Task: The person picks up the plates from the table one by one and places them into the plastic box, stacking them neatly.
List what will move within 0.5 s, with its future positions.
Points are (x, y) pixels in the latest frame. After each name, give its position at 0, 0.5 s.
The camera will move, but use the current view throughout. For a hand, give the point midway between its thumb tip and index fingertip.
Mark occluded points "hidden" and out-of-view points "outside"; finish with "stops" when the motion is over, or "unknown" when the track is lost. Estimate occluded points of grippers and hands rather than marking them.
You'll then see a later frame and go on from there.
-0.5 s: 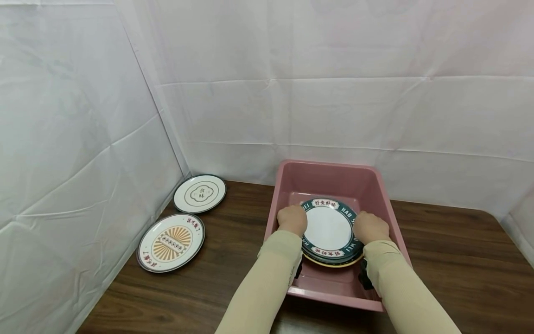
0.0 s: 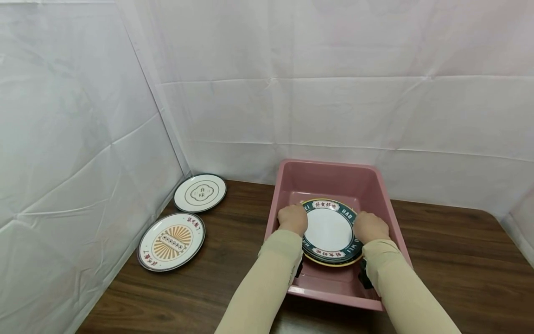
left hand: (301, 210) (302, 187)
right hand: (361, 221) (371, 200)

